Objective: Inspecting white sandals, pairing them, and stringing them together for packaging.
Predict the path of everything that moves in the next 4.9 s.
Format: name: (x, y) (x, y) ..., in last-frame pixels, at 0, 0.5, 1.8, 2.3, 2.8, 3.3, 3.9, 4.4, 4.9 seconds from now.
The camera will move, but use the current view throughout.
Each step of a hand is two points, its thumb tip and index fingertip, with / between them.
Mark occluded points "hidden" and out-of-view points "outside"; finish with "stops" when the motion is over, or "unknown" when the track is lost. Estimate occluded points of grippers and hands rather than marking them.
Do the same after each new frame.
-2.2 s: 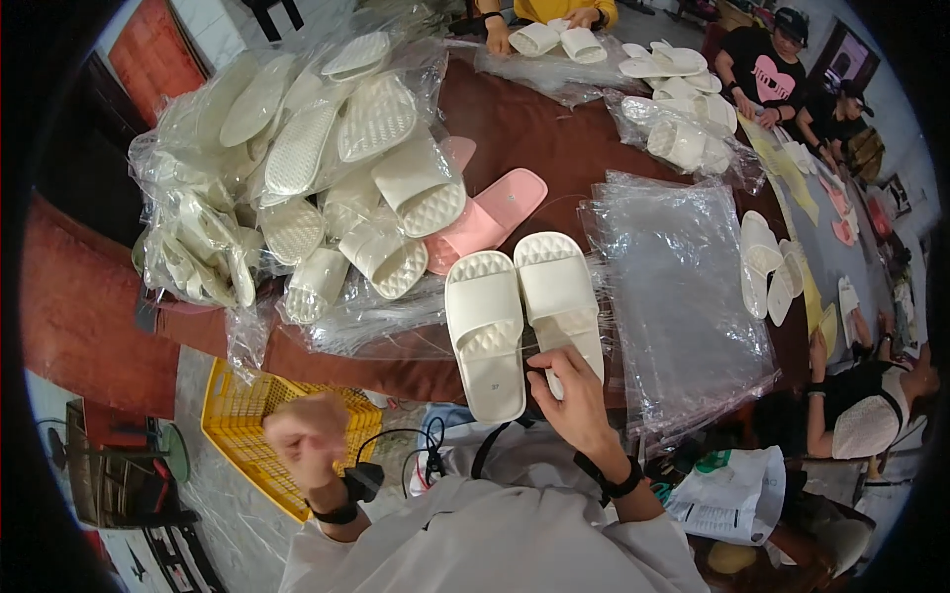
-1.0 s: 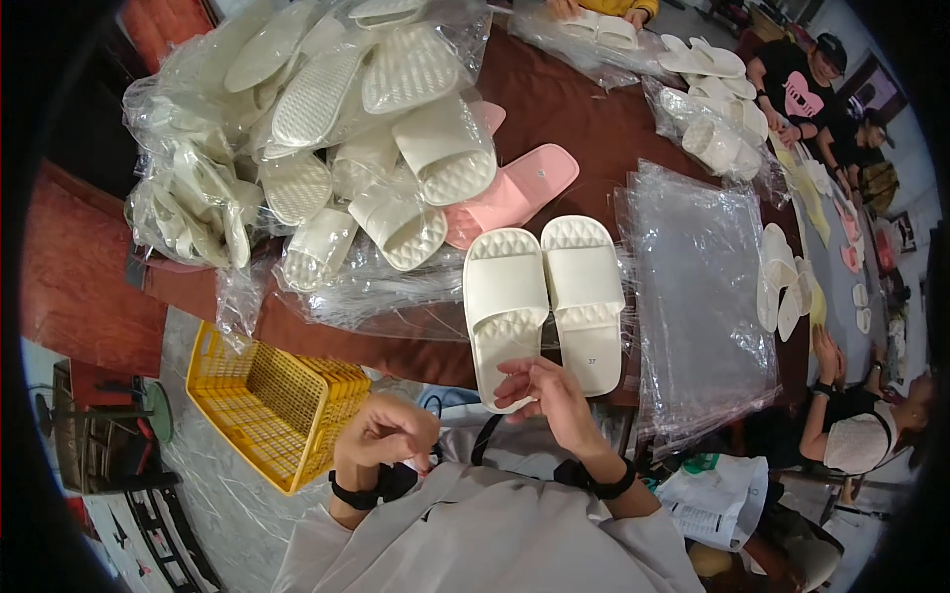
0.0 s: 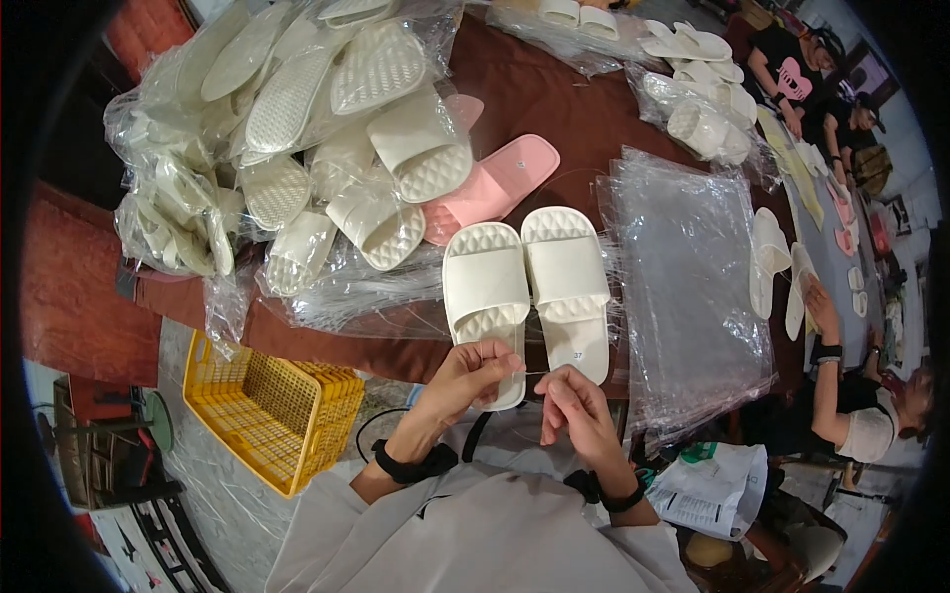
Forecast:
tied pair of white sandals: (527, 304) (527, 304) (606, 353) (780, 349) (780, 309) (774, 310) (783, 318) stops
thin clear plastic string: hidden hidden hidden hidden hidden (561, 330) (526, 366) (549, 349) (552, 380)
left hand: (513, 352)/(518, 366) (448, 339)/(468, 354) (477, 332)/(484, 340) (568, 347)/(578, 340) (561, 343)/(573, 339) (554, 336)/(565, 335) (508, 350)/(524, 345) (477, 359)/(480, 306) (504, 331)/(505, 304)
right hand: (554, 382)/(538, 401) (587, 406)/(574, 417) (639, 375)/(647, 370) (800, 352)/(794, 363) (797, 302)/(796, 312) (787, 308)/(792, 302) (529, 377)/(532, 364) (590, 362)/(590, 366) (575, 421)/(580, 421)

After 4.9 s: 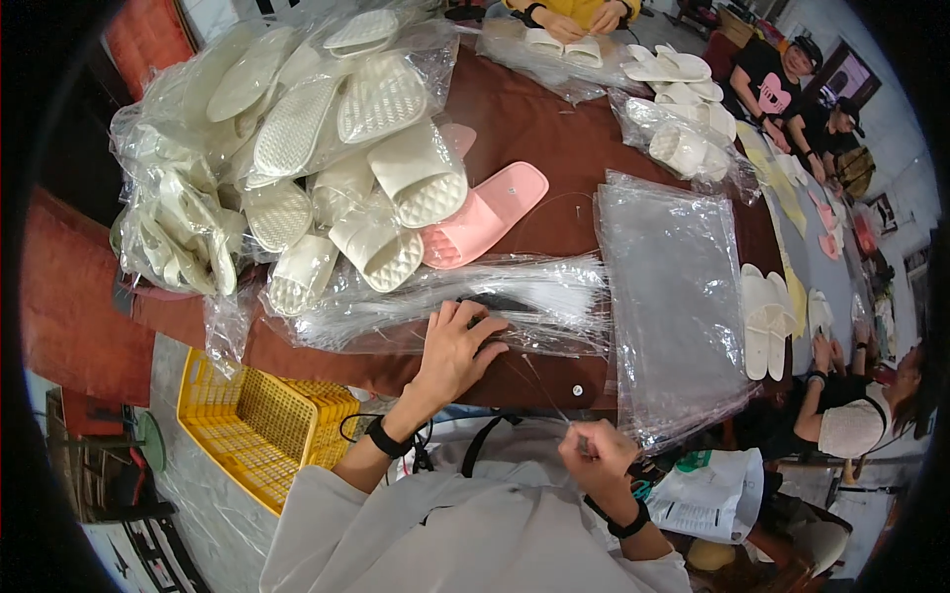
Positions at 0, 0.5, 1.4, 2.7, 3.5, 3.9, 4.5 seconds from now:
thin clear plastic string: (546, 393) (531, 365) (504, 338) hidden hidden hidden hidden
clear plastic bag: (346, 104) (346, 104) (346, 104) (346, 104) (346, 104) (353, 103) (426, 159)
white sandal: (295, 126) (295, 126) (295, 126) (295, 126) (295, 126) (295, 126) (382, 165)
white sandal: (380, 98) (380, 98) (380, 98) (380, 98) (380, 98) (380, 98) (493, 178)
left hand: (499, 348)/(500, 323) (492, 309)/(489, 305) (496, 327)/(490, 319) (373, 207)/(376, 195) (311, 142)/(340, 160) (343, 148)/(348, 151) (457, 237)/(457, 230)
right hand: (570, 432)/(575, 431) (544, 391)/(553, 400) (510, 351)/(520, 338) outside outside outside (593, 545)/(569, 530)

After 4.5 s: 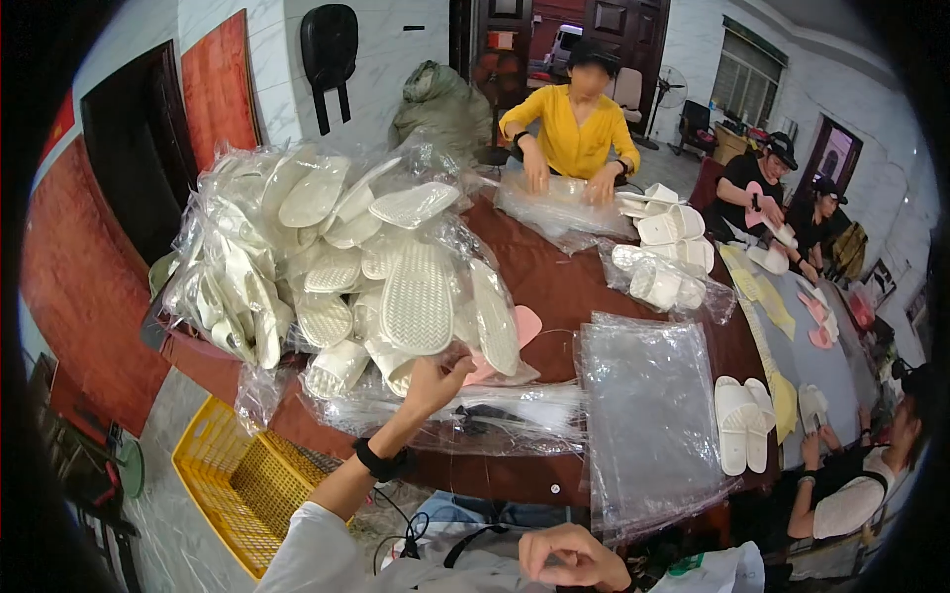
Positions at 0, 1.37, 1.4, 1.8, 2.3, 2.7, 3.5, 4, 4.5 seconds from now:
clear plastic bag: (448, 296) (504, 337) (507, 337) (538, 326) (564, 321) (503, 320) (508, 335) (512, 283) (509, 265)
white sandal: (417, 296) (467, 334) (469, 332) (533, 359) (546, 349) (510, 354) (506, 370) (506, 342) (494, 317)
white sandal: (494, 316) (529, 364) (530, 363) (513, 312) (569, 296) (544, 320) (546, 324) (547, 313) (540, 310)
left hand: (466, 359)/(467, 354) (449, 372)/(444, 357) (452, 366)/(445, 350) (536, 373)/(547, 333) (542, 329)/(550, 301) (414, 282)/(410, 258) (423, 289)/(441, 274) (430, 221)/(452, 212) (444, 172)/(464, 164)
right hand: (550, 584)/(533, 579) (533, 434)/(546, 420) (532, 434)/(546, 419) (527, 433)/(551, 410) (564, 415)/(567, 396) (515, 421)/(527, 389) (571, 397)/(599, 379) (498, 417)/(526, 380) (488, 399)/(524, 359)

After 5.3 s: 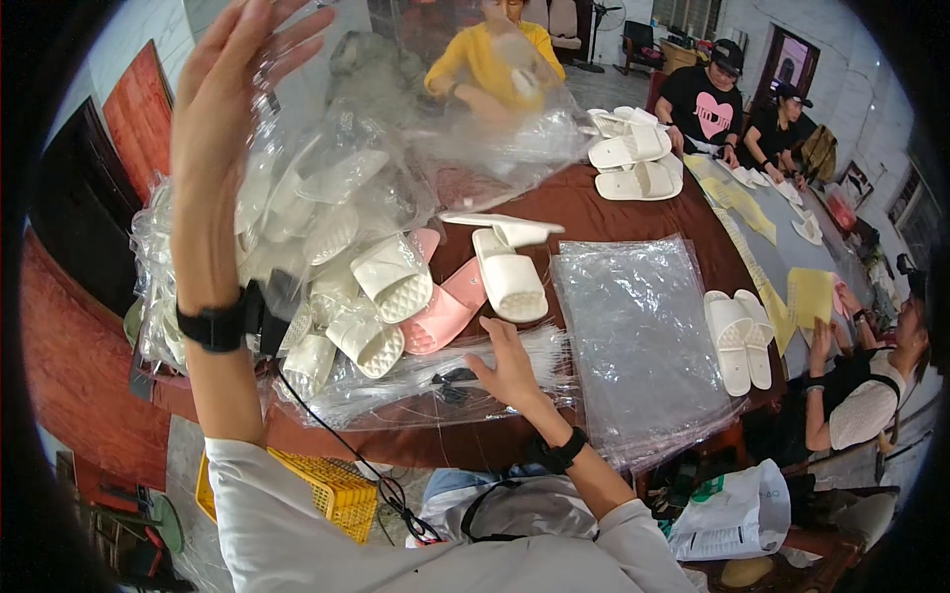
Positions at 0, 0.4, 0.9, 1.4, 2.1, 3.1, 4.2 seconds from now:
clear plastic bag: (401, 126) (429, 292) (437, 372) (454, 379) (439, 396) (435, 380) (451, 338)
left hand: (260, 6)/outside (420, 455)/(446, 432) (496, 469)/(525, 443) (439, 425)/(445, 385) (512, 392)/(521, 381) (399, 282)/(398, 281) (374, 251)/(375, 256)
right hand: (471, 357)/(486, 318) (513, 395)/(518, 369) (567, 432)/(560, 428) (576, 446)/(579, 440) (571, 435)/(572, 425) (522, 469)/(522, 462) (513, 424)/(509, 422)

